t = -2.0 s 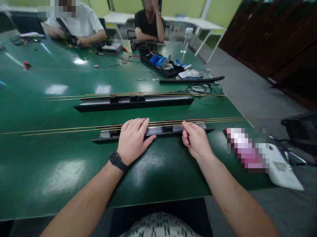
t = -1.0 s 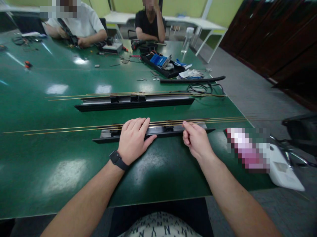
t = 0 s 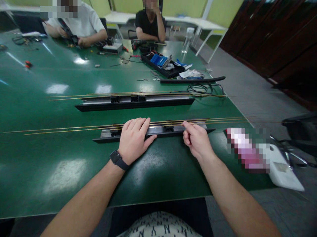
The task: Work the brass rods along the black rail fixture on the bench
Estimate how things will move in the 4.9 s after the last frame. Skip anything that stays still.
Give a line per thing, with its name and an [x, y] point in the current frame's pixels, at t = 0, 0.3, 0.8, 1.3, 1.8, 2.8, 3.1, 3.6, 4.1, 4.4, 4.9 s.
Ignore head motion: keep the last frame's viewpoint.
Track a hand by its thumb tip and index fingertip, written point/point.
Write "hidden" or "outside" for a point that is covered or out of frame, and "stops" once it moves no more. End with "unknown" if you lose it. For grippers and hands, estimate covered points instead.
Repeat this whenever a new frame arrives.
thin brass rod: [172, 122] [174, 123] [175, 122] [175, 122] [176, 123] [178, 123] [179, 123] [180, 122] [180, 122] [181, 122] [182, 122]

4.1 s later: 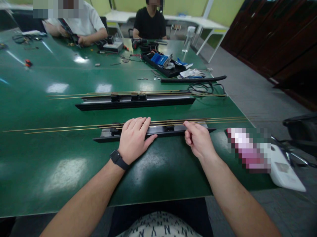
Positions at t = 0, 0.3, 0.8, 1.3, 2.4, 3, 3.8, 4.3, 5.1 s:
thin brass rod: [180, 122] [181, 122] [183, 122] [183, 122] [185, 121] [185, 122] [187, 121] stops

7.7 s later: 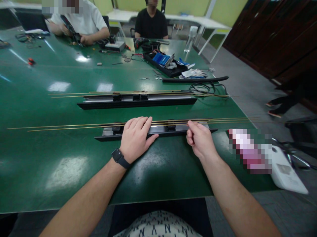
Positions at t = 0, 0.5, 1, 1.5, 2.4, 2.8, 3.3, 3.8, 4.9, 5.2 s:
thin brass rod: [193, 122] [193, 122] [193, 122] [194, 122] [196, 121] [197, 121] [198, 121] [199, 121] [202, 121] [203, 121]
right hand: [187, 119]/[189, 126] [189, 119]/[192, 126] [186, 121]/[190, 127] [188, 119]/[193, 127] [191, 119]/[194, 126] [188, 120]/[194, 129] [188, 120]/[193, 127] [191, 119]/[195, 126] [193, 119]/[198, 126] [193, 119]/[199, 125]

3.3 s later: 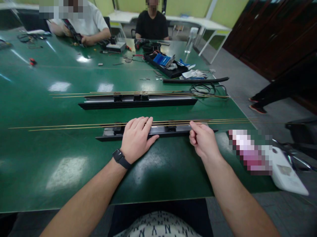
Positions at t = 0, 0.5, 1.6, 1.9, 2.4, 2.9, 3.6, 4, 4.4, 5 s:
thin brass rod: [199, 122] [200, 122] [203, 122] [204, 122] [204, 121] [205, 121] [207, 121] [208, 121] [209, 122] [210, 121]
right hand: [189, 120]/[194, 127] [192, 120]/[196, 126] [194, 119]/[199, 126] [194, 120]/[199, 126] [192, 120]/[198, 127] [193, 120]/[198, 126] [196, 120]/[202, 125] [194, 120]/[199, 127] [194, 120]/[198, 126] [196, 120]/[201, 125]

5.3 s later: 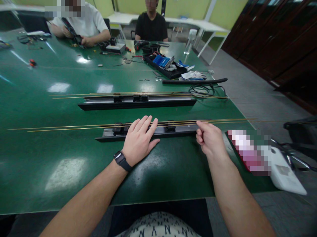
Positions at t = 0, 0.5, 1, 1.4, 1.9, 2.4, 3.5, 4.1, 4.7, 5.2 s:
thin brass rod: [210, 122] [210, 122] [212, 122] [213, 122] [213, 122] [214, 122] [216, 121] [217, 122] stops
left hand: [158, 138]/[158, 120] [159, 138]/[158, 120] [159, 138]/[158, 120] [159, 138]/[158, 120] [162, 140]/[161, 121] [162, 140]/[162, 121] [161, 139]/[163, 123] [161, 140]/[163, 123] stops

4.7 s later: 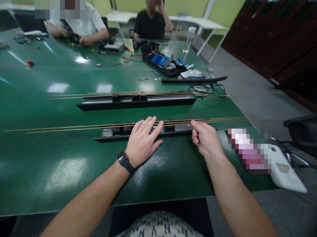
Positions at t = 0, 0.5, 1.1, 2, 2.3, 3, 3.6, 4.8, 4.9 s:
thin brass rod: [217, 120] [219, 121] [219, 120] [223, 120] [225, 120] [226, 114] [176, 103] [141, 107] [139, 108]
right hand: [190, 119]/[195, 127] [193, 119]/[199, 126] [192, 120]/[198, 126] [196, 119]/[201, 125] [198, 120]/[203, 125] [197, 110]/[203, 114] [148, 97]/[149, 100] [115, 95]/[116, 96] [131, 97]/[132, 100]

